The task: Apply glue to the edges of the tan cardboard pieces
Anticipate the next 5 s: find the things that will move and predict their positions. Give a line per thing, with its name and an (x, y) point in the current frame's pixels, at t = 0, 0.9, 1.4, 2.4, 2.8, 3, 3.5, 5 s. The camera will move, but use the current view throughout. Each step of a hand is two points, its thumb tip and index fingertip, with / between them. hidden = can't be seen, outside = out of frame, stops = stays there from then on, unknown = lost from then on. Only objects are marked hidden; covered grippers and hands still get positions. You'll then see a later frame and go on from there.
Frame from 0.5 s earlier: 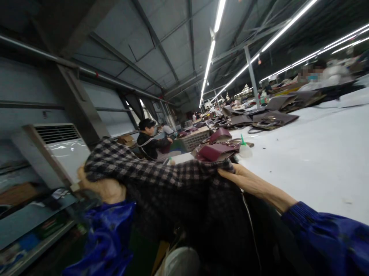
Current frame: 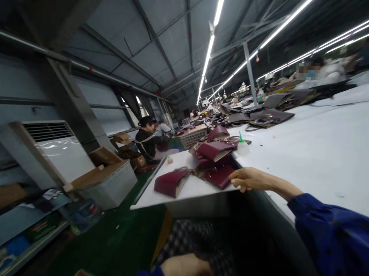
right hand: (227, 184)/(226, 183) outside outside outside outside outside outside outside

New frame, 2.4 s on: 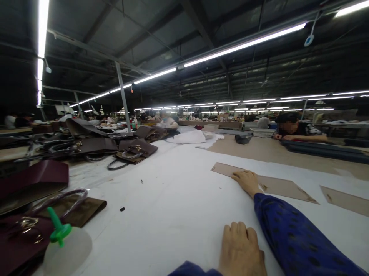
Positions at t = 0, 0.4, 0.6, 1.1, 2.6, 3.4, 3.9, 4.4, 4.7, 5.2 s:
tan cardboard piece: (228, 171) (230, 172) (230, 173) (243, 212) (261, 250) (268, 263) (261, 253) (262, 251) (266, 263) (266, 262)
tan cardboard piece: (284, 189) (284, 189) (284, 189) (284, 189) (276, 185) (295, 199) (288, 196) (292, 191) (302, 208) outside
left hand: (263, 256)/(254, 240) (264, 260)/(254, 241) (264, 260)/(255, 242) (278, 257)/(265, 228) (284, 275)/(274, 261) (279, 271)/(278, 267) (277, 269)/(273, 258) (279, 271)/(272, 257) (282, 274)/(279, 265) (277, 267)/(279, 264)
right hand: (232, 176)/(236, 174) (234, 180)/(236, 175) (234, 181)/(237, 177) (263, 235)/(264, 238) (279, 192)/(281, 189) (341, 226)/(324, 206) (290, 209)/(295, 199) (301, 198)/(300, 198) (339, 223)/(324, 226) outside

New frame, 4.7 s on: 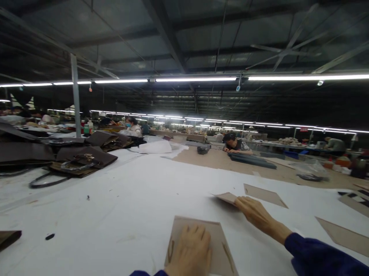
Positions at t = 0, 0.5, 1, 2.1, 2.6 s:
tan cardboard piece: (228, 199) (282, 272) stops
right hand: (244, 205)/(238, 209) (267, 223)/(272, 233) unknown

